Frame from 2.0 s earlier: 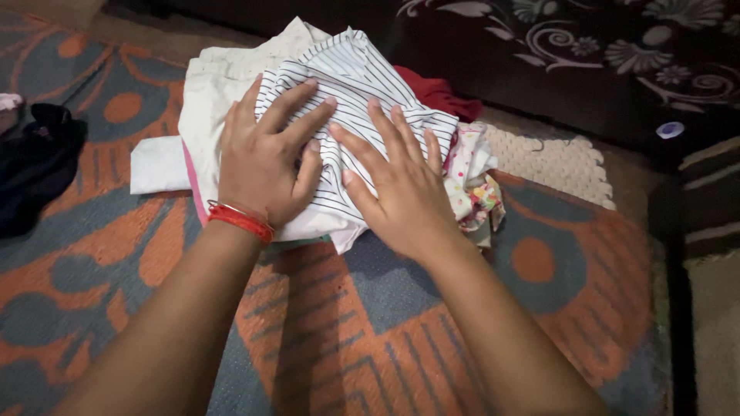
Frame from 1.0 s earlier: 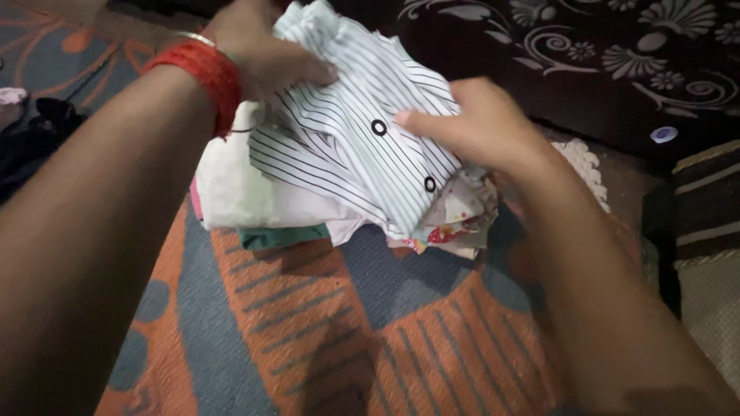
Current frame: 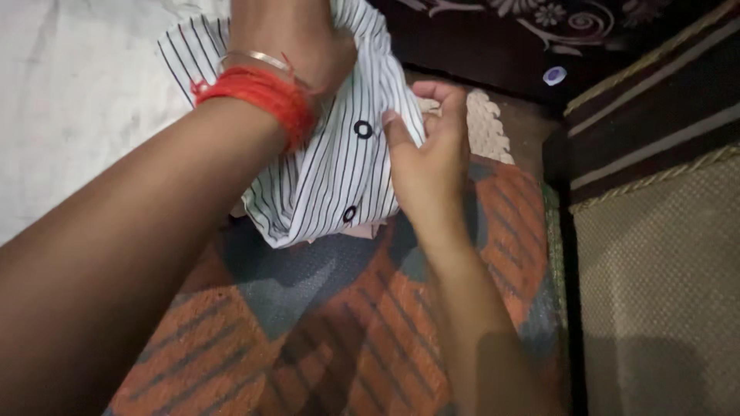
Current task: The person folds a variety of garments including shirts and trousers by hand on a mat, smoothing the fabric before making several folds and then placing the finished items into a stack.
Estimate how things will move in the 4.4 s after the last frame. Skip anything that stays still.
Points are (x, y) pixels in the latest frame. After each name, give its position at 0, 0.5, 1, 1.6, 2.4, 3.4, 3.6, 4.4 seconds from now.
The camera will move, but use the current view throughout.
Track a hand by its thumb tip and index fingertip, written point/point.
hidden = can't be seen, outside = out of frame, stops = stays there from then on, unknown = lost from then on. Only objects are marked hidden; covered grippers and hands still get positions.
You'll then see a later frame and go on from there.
black-and-white striped garment: (341, 144) (348, 129) (345, 150) (349, 135) (339, 141) (261, 147) stops
left hand: (339, 27)/(328, 7) (336, 122)/(337, 60) (344, 108)/(343, 63) (304, 123)/(260, 51) (197, 95)/(154, 30) (156, 111)/(100, 49) (142, 113)/(78, 45) (210, 148)/(161, 70)
right hand: (384, 112)/(415, 85) (375, 112)/(385, 42) (362, 123)/(375, 63) (313, 140)/(319, 109) (314, 144)/(325, 112) (153, 126)/(172, 51) (182, 107)/(199, 24) (291, 118)/(310, 75)

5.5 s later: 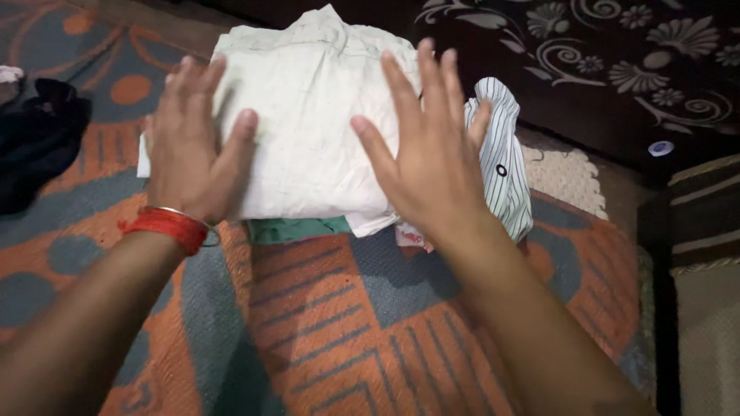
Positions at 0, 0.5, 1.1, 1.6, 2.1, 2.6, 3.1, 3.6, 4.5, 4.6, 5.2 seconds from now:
left hand: (253, 114)/(218, 57) (350, 156)/(326, 84) (346, 147)/(324, 81) (364, 142)/(338, 66) (410, 166)/(392, 99) (347, 134)/(317, 71) (414, 167)/(393, 95) (390, 152)/(356, 82) (188, 183)/(124, 103) (144, 196)/(73, 118) outside
right hand: (355, 122)/(388, 54) (425, 151)/(461, 118) (346, 135)/(375, 87) (395, 116)/(426, 60) (418, 142)/(439, 111) (360, 127)/(394, 76) (426, 133)/(468, 93) (416, 124)/(449, 90) (197, 129)/(242, 47) (156, 143)/(200, 58) outside

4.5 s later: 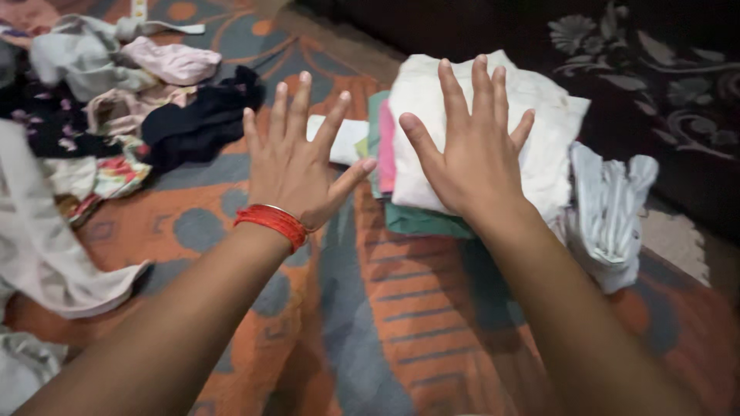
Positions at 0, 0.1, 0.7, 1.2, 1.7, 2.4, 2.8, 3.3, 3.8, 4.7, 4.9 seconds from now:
white tank top: (23, 367) (23, 367) (23, 367) (23, 367) (112, 363) (92, 362) (239, 279) (243, 261) (273, 225) (287, 248) (279, 255)
pale pink towel: (40, 237) (40, 237) (40, 237) (40, 237) outside outside stops
left hand: (375, 164)/(345, 93) (341, 167)/(308, 99) (168, 235)/(109, 179) (132, 244)/(74, 194) outside outside (97, 354)/(51, 307) (89, 305)/(78, 292) outside/(1, 258) (136, 327)/(107, 296) (121, 305)/(106, 285)
right hand: (404, 123)/(448, 65) (369, 128)/(412, 68) (180, 210)/(205, 141) (102, 249)/(132, 174) (37, 324)/(50, 256) (152, 322)/(158, 284) (188, 312)/(190, 284) (212, 301)/(222, 291) (321, 173)/(311, 187) (185, 347)/(221, 309) (227, 341)/(241, 319)

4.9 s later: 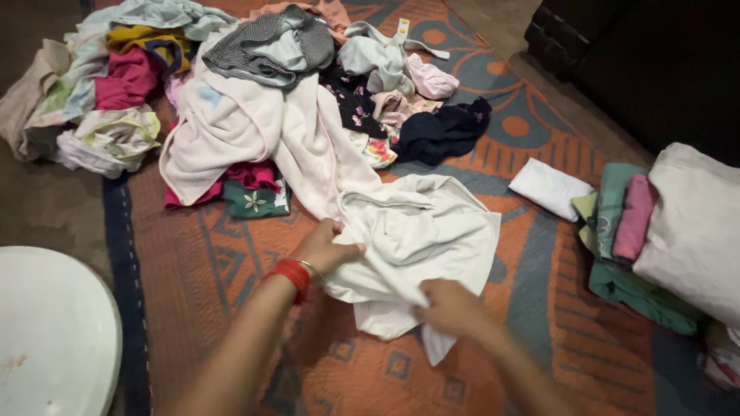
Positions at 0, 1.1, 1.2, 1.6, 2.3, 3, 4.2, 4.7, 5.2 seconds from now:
white tank top: (410, 254) (396, 259) (388, 265) (375, 269) (412, 236) (490, 126) (406, 243) (410, 290) (417, 286)
left hand: (358, 248)/(340, 228) (354, 287)/(352, 280) (318, 271)/(312, 265) (290, 249)/(292, 243) (279, 183)/(271, 172) (234, 42)/(215, 19) (300, 309)/(304, 274) (302, 317)/(283, 304) (373, 210)/(393, 177)
right hand: (412, 309)/(421, 297) (409, 299)/(407, 274) (425, 319)/(425, 287) (439, 288)/(459, 283) (576, 231)/(565, 218) (714, 158)/(708, 152) (491, 320)/(490, 285) (516, 331)/(506, 329) (487, 232)/(496, 200)

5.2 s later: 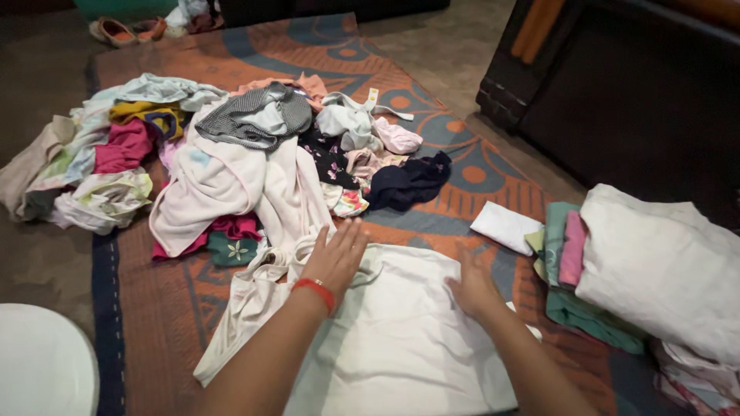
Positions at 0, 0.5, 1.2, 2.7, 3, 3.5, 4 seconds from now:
white tank top: (387, 329) (397, 332) (383, 347) (362, 336) (359, 338) (343, 338) (346, 335)
left hand: (347, 260)/(364, 230) (301, 242)/(304, 240) (297, 359)/(280, 345) (341, 370)/(339, 341) (384, 342)/(370, 328) (403, 272)/(396, 277) (410, 342)/(399, 297)
right hand: (453, 275)/(459, 246) (471, 300)/(463, 288) (512, 347)/(524, 330) (459, 323)/(468, 314) (407, 374)/(428, 359) (396, 385)/(400, 379) (440, 337)/(440, 313)

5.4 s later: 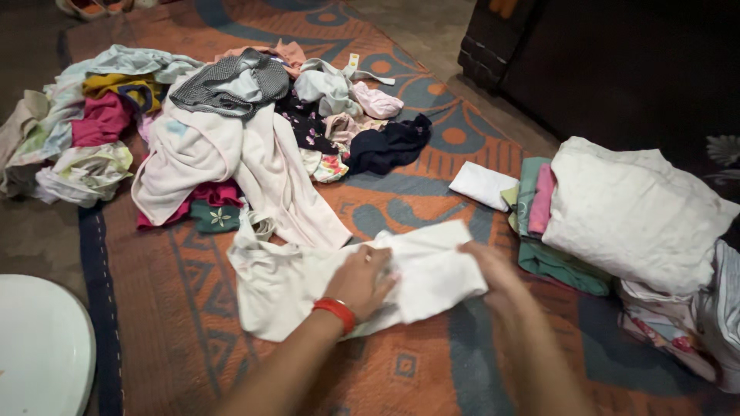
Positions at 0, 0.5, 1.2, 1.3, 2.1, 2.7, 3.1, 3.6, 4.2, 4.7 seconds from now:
white tank top: (358, 280) (353, 276) (418, 268) (419, 270) (368, 277) (387, 280) (502, 237) outside outside (702, 244)
left hand: (392, 276)/(382, 250) (385, 260)/(383, 252) (381, 266)/(367, 237) (383, 270)/(373, 244) (368, 294)/(367, 253) (372, 279)/(358, 278) (456, 226)/(451, 214) (733, 236)/(708, 205) (658, 264)/(669, 229) (320, 186)/(296, 140)
right hand: (461, 249)/(453, 251) (400, 261)/(408, 246) (498, 247)/(490, 249) (504, 249)/(496, 250) (383, 299)/(387, 262) (402, 280)/(402, 273) (530, 244)/(516, 233) outside (722, 276)/outside (451, 203)/(485, 151)

